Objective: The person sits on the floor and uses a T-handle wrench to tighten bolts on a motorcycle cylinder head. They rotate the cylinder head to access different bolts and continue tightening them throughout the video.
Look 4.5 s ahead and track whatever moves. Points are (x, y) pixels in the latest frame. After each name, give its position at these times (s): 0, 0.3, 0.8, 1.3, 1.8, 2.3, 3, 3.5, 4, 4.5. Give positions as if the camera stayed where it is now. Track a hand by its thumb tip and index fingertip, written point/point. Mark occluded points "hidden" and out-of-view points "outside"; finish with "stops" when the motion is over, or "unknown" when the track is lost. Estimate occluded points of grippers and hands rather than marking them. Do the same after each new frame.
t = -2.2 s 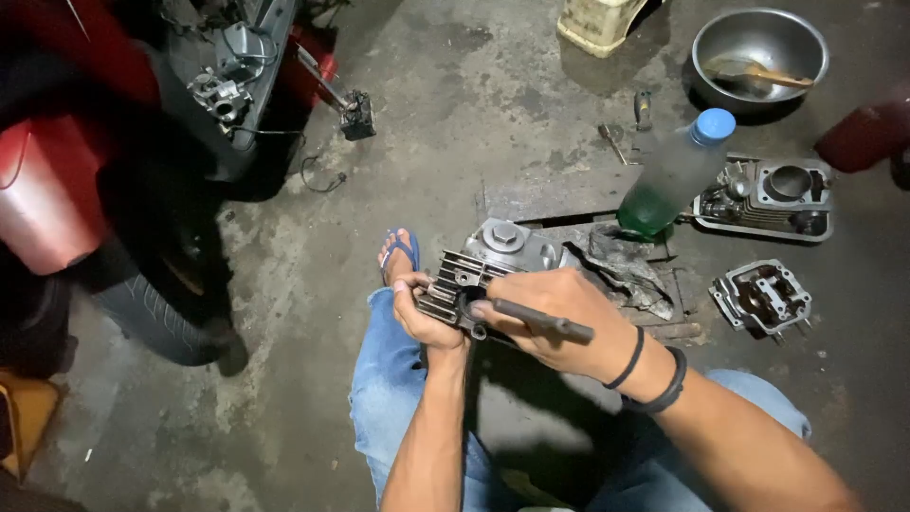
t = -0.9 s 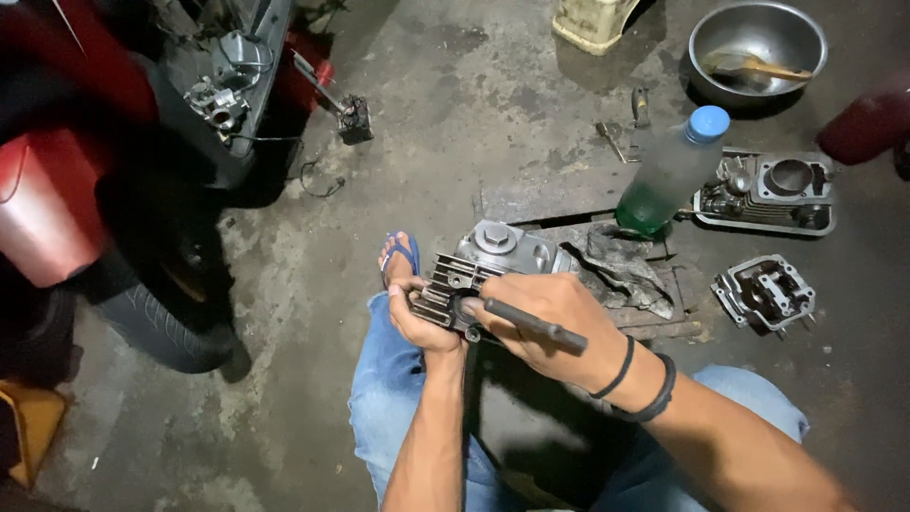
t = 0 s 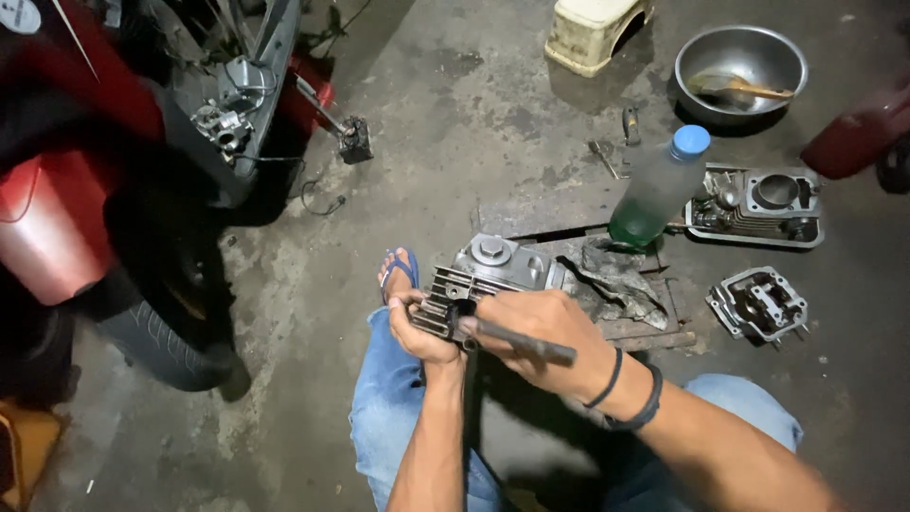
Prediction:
metal T-handle wrench: (520, 340) (524, 336) (527, 327) (575, 342) (548, 323) (535, 331) (540, 338) (589, 318) (545, 332) (536, 323)
right hand: (476, 320)/(497, 336) (476, 318)/(498, 337) (477, 315)/(498, 329) (507, 339)/(504, 326) (523, 339)/(518, 332) (567, 356)/(511, 345) (578, 357)/(517, 347) (632, 301)/(564, 336) (576, 338)/(529, 354) (560, 320)/(522, 345)

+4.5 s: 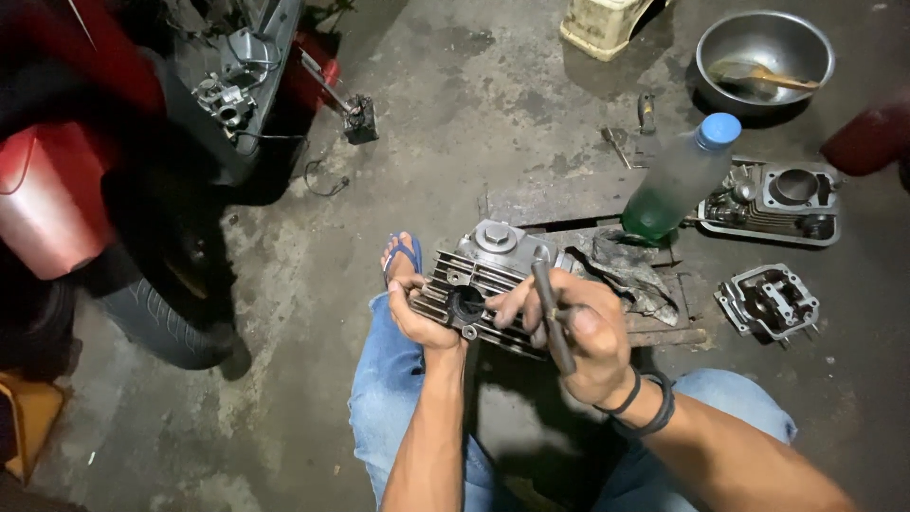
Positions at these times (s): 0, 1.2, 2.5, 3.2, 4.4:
right hand: (575, 310)/(533, 334) (554, 312)/(529, 333) (591, 296)/(535, 319) (581, 291)/(544, 310) (541, 304)/(555, 345)

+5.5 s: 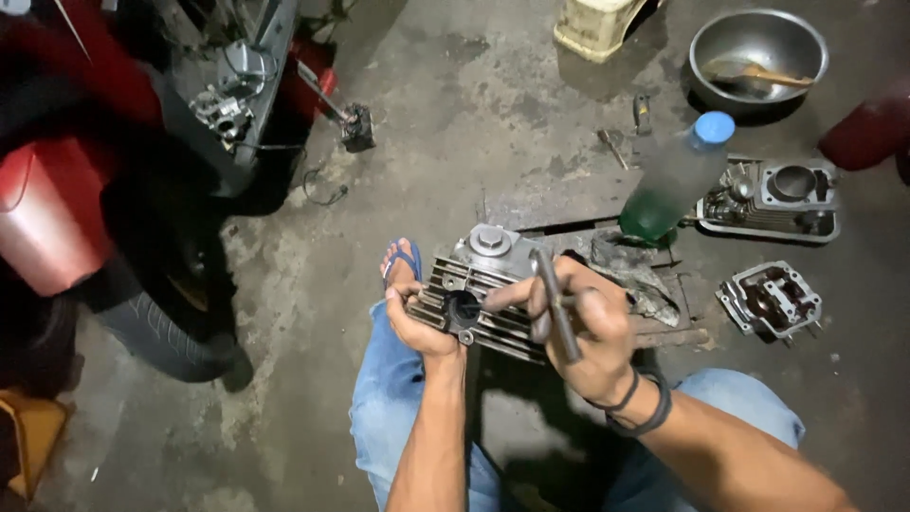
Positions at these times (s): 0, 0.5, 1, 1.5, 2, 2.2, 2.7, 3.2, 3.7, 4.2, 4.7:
finned motorcycle cylinder head: (482, 289) (484, 289) (483, 290) (478, 286) (482, 288) (486, 288) (489, 284) (495, 289) (502, 296) (498, 308) (489, 305)
metal T-handle wrench: (553, 303) (546, 309) (560, 299) (532, 326) (531, 329) (530, 334) (523, 343) (511, 341) (529, 328) (557, 354) (547, 333)
left hand: (387, 289)/(423, 289) (387, 287)/(423, 288) (387, 289)/(422, 289) (387, 291)/(421, 291) (388, 290)/(427, 291) (390, 298)/(422, 297) (392, 299)/(423, 295) (393, 293)/(426, 298) (397, 305)/(428, 300) (393, 309)/(425, 304) (387, 307)/(417, 306)
right hand: (535, 288)/(557, 344) (567, 309)/(531, 318) (580, 283)/(541, 312) (551, 330)/(515, 338) (534, 330)/(518, 347) (539, 340)/(517, 342) (535, 359)/(494, 340) (537, 352)/(496, 344) (511, 334)/(520, 328) (529, 360)/(528, 348) (512, 327)/(513, 332)

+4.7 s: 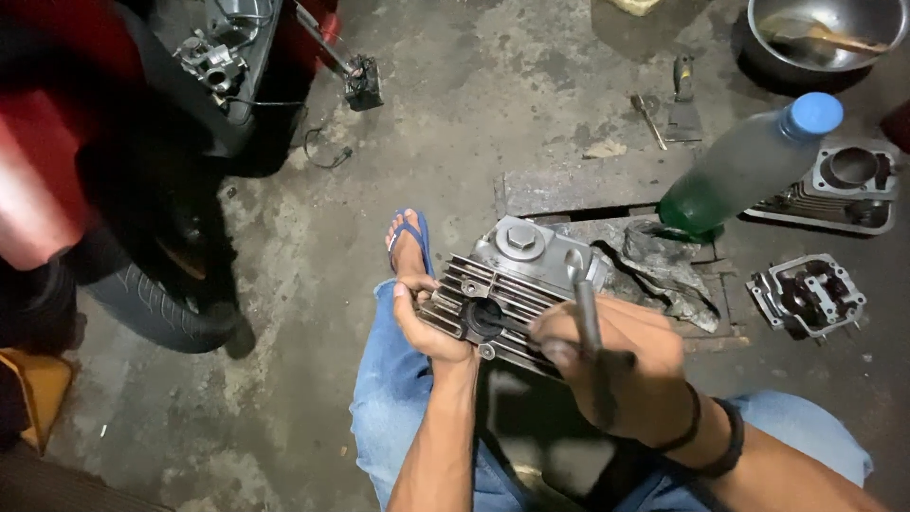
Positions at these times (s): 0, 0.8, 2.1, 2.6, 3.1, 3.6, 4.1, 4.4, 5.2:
finned motorcycle cylinder head: (509, 294) (512, 294) (515, 293) (514, 290) (514, 289) (505, 292) (502, 295) (498, 290) (522, 254)
metal T-handle wrench: (586, 351) (576, 367) (559, 355) (567, 367) (562, 351) (566, 323) (570, 349) (563, 328) (619, 258)
left hand: (397, 295)/(430, 294) (400, 298)/(434, 300) (405, 297)/(441, 298) (403, 293)/(437, 294) (403, 293)/(439, 293) (396, 296)/(430, 297) (390, 297)/(424, 296) (390, 291)/(424, 290) (414, 238)/(458, 240)
right hand: (544, 344)/(544, 346) (536, 358)/(539, 359) (538, 339)/(538, 351) (543, 334)/(538, 357) (536, 334)/(539, 352) (552, 331)/(535, 336) (538, 321)/(539, 346) (536, 325)/(537, 344) (576, 274)/(593, 247)

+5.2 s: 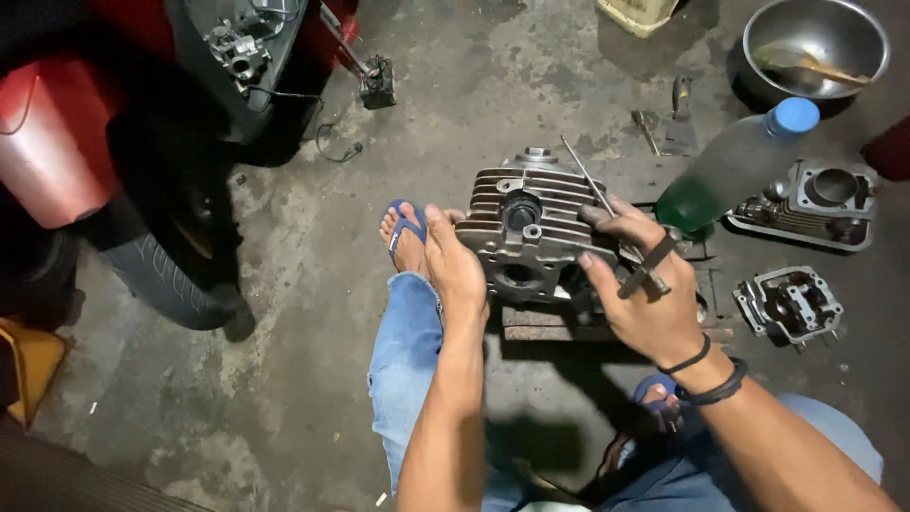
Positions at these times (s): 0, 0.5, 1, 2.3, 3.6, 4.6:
finned motorcycle cylinder head: (533, 232) (543, 191) (546, 180) (578, 218) (616, 263) (642, 266)
metal T-handle wrench: (626, 235) (655, 161) (677, 187) (674, 170) (713, 241) (768, 247)
left hand: (430, 212)/(470, 220) (478, 147)/(464, 174) (493, 125)/(465, 152) (526, 220)/(500, 219) (560, 305)/(534, 256) (498, 247)/(483, 245)
right hand: (584, 249)/(602, 224) (616, 173)/(633, 149) (628, 199)/(654, 170) (642, 186)/(655, 168) (673, 285)/(696, 246) (706, 296)/(748, 249)

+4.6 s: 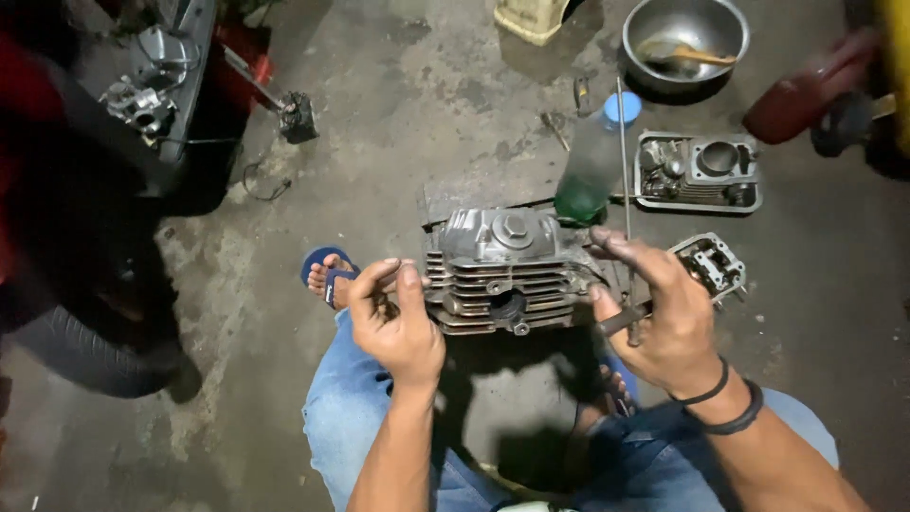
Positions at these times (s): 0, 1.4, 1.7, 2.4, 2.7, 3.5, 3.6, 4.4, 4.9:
finned motorcycle cylinder head: (505, 272) (519, 280) (519, 280) (519, 280) (519, 280) (524, 277) (528, 279) (510, 284) (452, 260)
metal T-handle wrench: (628, 235) (612, 277) (593, 294) (629, 311) (679, 285) (672, 296) (671, 298) (674, 289) (714, 306)
left hand: (409, 269)/(395, 269) (487, 280)/(462, 249) (509, 286)/(507, 267) (542, 313)/(540, 302) (472, 275)/(464, 251) (498, 275)/(472, 229) (493, 274)/(475, 231) (469, 260)/(470, 250) (390, 243)/(393, 232)
right hand: (591, 284)/(612, 239) (633, 287)/(600, 282) (633, 306)/(600, 302) (577, 321)/(561, 313) (626, 277)/(606, 270) (617, 269)/(603, 253) (617, 273)/(603, 258) (654, 275)/(628, 267) (689, 283)/(643, 265)

